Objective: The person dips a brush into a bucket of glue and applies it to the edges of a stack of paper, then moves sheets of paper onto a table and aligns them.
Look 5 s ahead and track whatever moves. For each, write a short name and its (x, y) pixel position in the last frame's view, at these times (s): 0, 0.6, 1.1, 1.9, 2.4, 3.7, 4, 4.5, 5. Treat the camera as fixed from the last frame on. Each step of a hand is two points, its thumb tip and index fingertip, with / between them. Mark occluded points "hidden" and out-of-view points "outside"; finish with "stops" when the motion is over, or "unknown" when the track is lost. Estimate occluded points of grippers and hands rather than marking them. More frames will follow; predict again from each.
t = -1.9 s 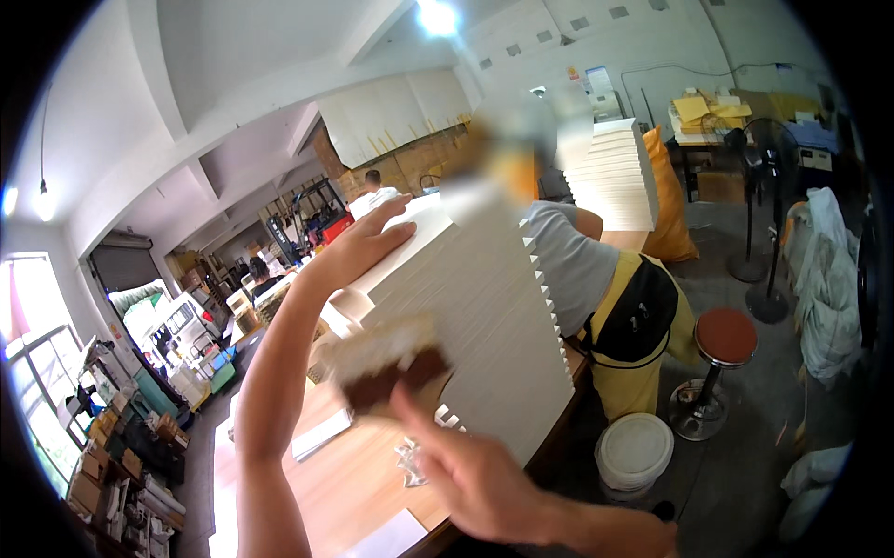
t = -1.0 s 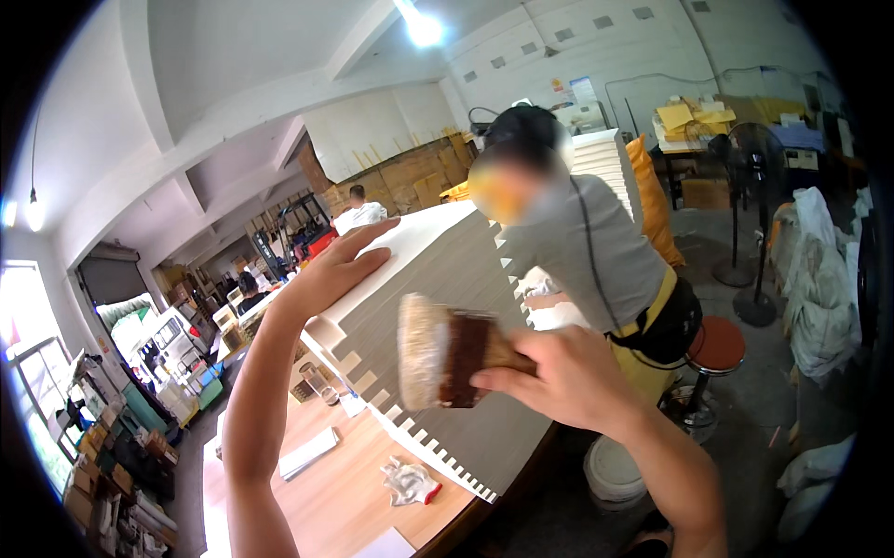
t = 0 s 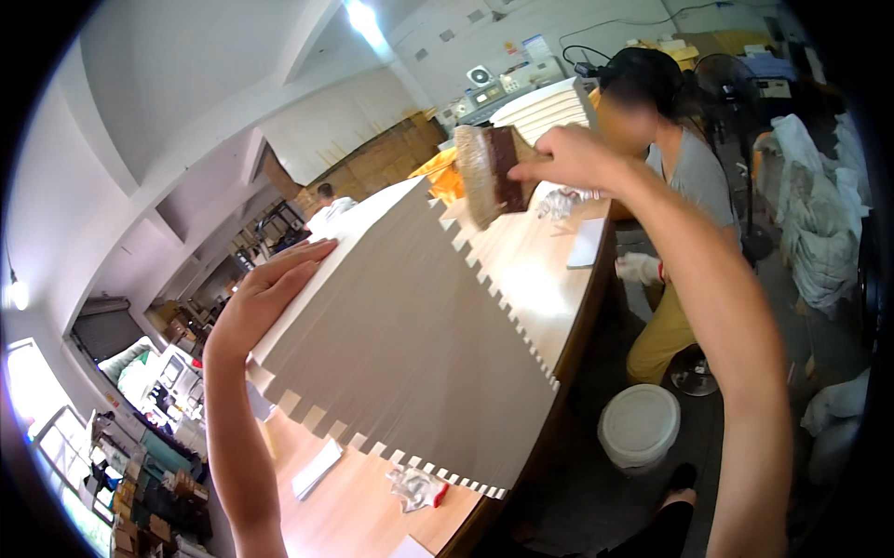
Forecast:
wide glue brush: (499, 172) (487, 293) (499, 349) (565, 312) (569, 340) (585, 305) (615, 443) (636, 426) hidden
left hand: (308, 265)/(328, 250) (297, 268)/(318, 255) (293, 257)/(309, 245) (271, 258)/(290, 234) (272, 248)/(288, 232) (350, 231)/(353, 230) (354, 214)/(354, 198) (213, 384)/(222, 358) outside
right hand: (512, 180)/(556, 175) (503, 306)/(532, 289) (521, 362)/(540, 335) (579, 328)/(606, 324) (574, 362)/(594, 367) (601, 324)/(602, 330) (622, 458)/(624, 458) (643, 445)/(641, 430) (587, 434)/(589, 419)

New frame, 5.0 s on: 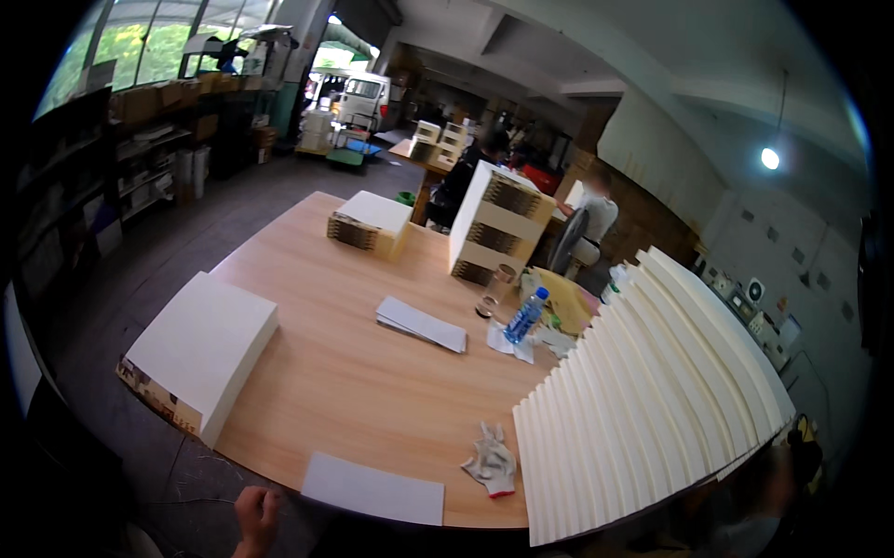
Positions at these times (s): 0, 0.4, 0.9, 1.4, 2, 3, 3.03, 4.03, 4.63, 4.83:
cream paper block: (729, 325) (729, 325) (729, 325) (729, 325) (729, 325) (729, 325) (729, 325) (729, 325) (733, 359) (742, 349)
left hand: (271, 493)/(275, 498) (385, 552)/(384, 554) (382, 526)/(381, 517) (371, 541)/(366, 532) outside/(348, 555) (321, 506)/(333, 447) (321, 506)/(332, 447) (544, 412)/(576, 368) (740, 387)/(767, 351) (754, 369)/(769, 351)
right hand: (543, 548)/(554, 542) (538, 530)/(547, 524) (531, 526)/(537, 520) (507, 509)/(511, 505) outside (410, 511)/(433, 470) (409, 516)/(431, 472) (421, 497)/(441, 469) (463, 507)/(460, 503) (486, 515)/(478, 509)

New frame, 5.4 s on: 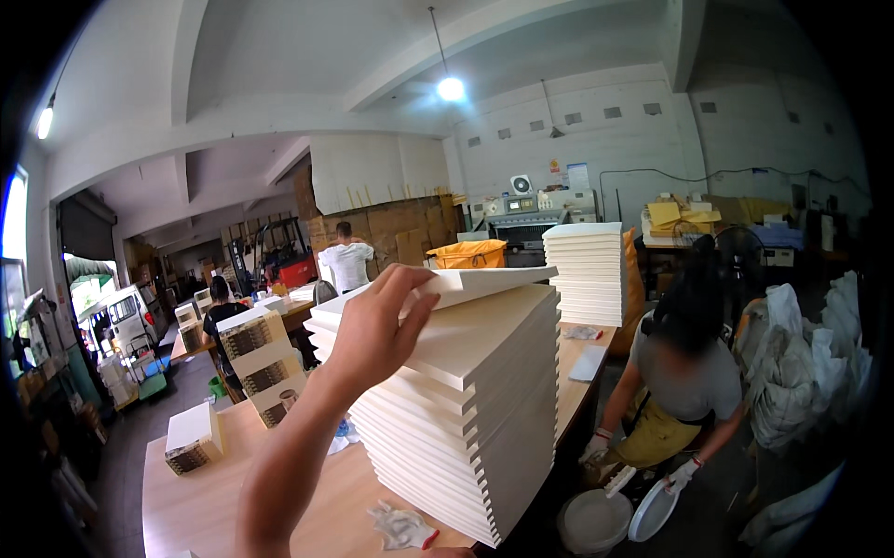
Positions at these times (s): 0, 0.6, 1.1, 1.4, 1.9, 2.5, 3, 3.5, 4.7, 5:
cream paper block: (454, 285) (346, 341) (282, 489) (323, 553) outside outside outside outside outside outside
left hand: (426, 300)/(424, 280) (183, 317)/(194, 301) (206, 528)/(226, 527) outside outside outside outside outside outside outside
right hand: outside (437, 374)/(353, 405) (350, 506)/(330, 492) (381, 549)/(372, 548) (381, 557)/(378, 549) (380, 557)/(380, 554) outside/(381, 557) outside/(381, 556) outside outside

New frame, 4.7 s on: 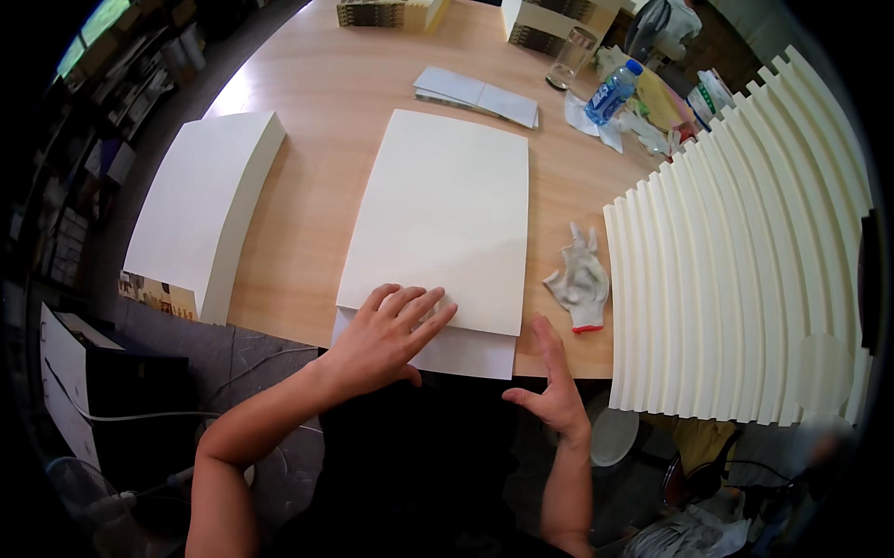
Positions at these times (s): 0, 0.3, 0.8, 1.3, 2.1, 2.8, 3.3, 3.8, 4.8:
white work glove with red cuff: (580, 282) (580, 282) (580, 282) (580, 282) (580, 282) (580, 282) (579, 270) (420, 311) (587, 296)
printed spine strip with white back: (436, 350) (436, 350) (438, 349) (434, 346) (421, 308) (427, 307) (453, 313) stops
left hand: (416, 376)/(450, 310) (412, 375)/(449, 307) (415, 362)/(452, 304) (391, 346)/(434, 297) (375, 303)/(362, 291) (393, 294)/(408, 266) (414, 293)/(494, 309) (443, 284)/(487, 304) (408, 288)/(477, 286)
right hand: (501, 397)/(534, 322) (502, 399)/(530, 325) (493, 392)/(524, 323) (497, 367)/(508, 316) (490, 318)/(509, 316) (495, 305)/(514, 305) (578, 288)/(579, 281) (386, 329)/(385, 322) (568, 315)/(569, 311)

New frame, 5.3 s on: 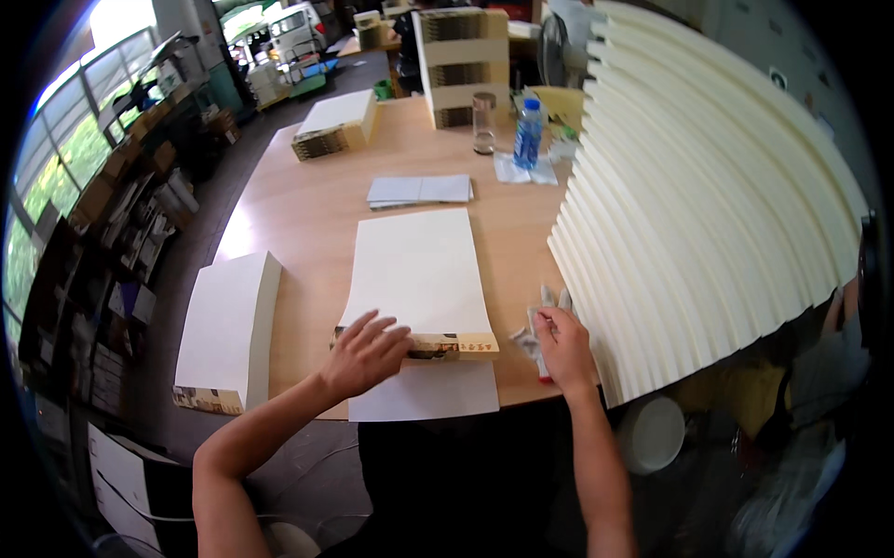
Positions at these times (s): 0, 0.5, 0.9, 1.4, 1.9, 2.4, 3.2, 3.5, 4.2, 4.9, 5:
cream paper block: (416, 282) (334, 294) (242, 331) (242, 331) (224, 322) stops
cream paper block: (761, 91) (761, 91) (761, 91) (761, 91) (761, 91) (841, 175) (476, 149) (430, 269) (418, 301) stops
printed spine strip with white back: (419, 345) (305, 357) (226, 393) (233, 395) (202, 389) stops
left hand: (399, 356)/(406, 342) (266, 355)/(264, 343) (215, 408)/(193, 381) (208, 410)/(191, 382) (318, 248)/(321, 209) (796, 166)/(818, 128) (237, 86)/(259, 43) (337, 278)/(361, 286) (356, 329)/(360, 337) (357, 407)/(349, 374) (357, 408)/(349, 375)
right hand: (536, 316)/(538, 316) (372, 287)/(364, 283) (257, 310)/(262, 311) (287, 308)/(293, 300) (524, 356)/(528, 343) (554, 351)/(561, 334) (754, 278)/(686, 197) (521, 318)/(504, 287) (494, 341)/(497, 326) (496, 346)/(498, 334) (494, 346)/(496, 334)

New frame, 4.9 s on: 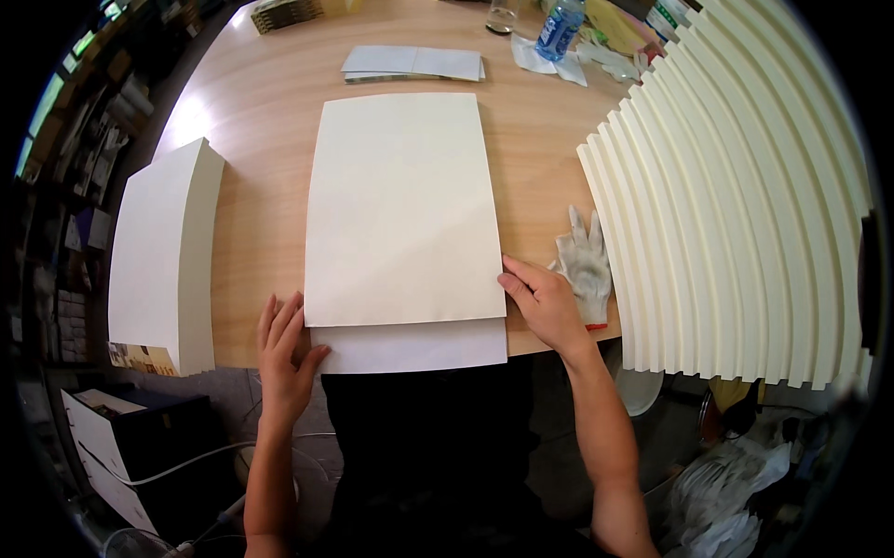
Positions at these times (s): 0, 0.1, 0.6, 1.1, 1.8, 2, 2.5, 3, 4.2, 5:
cream paper block: (404, 206) (403, 207) (405, 208) (404, 197) (404, 197) (404, 197) (404, 197) (404, 197) (404, 197) (406, 160)
white work glove with red cuff: (584, 271) (584, 271) (584, 271) (584, 271) (584, 271) (584, 271) (561, 262) (480, 275) (564, 263) (584, 270)
printed spine strip with white back: (411, 346) (411, 346) (411, 346) (411, 346) (412, 308) (422, 303) (416, 305) (416, 305) (416, 305) (414, 212)
left hand: (321, 349)/(308, 308) (320, 350)/(307, 308) (316, 349)/(306, 306) (404, 372)/(416, 301) (351, 317)/(343, 301) (371, 299)/(345, 295) (407, 274)/(480, 284) (385, 290)/(465, 292) (403, 289)/(459, 281) (297, 195)/(301, 196)
right hand: (503, 277)/(503, 259) (501, 277)/(502, 258) (499, 278)/(499, 259) (526, 293)/(519, 279) (475, 309)/(490, 296) (474, 292)/(496, 289) (552, 260)/(555, 234) (479, 327)/(473, 316) (562, 289)/(561, 275) (467, 170)/(440, 181)

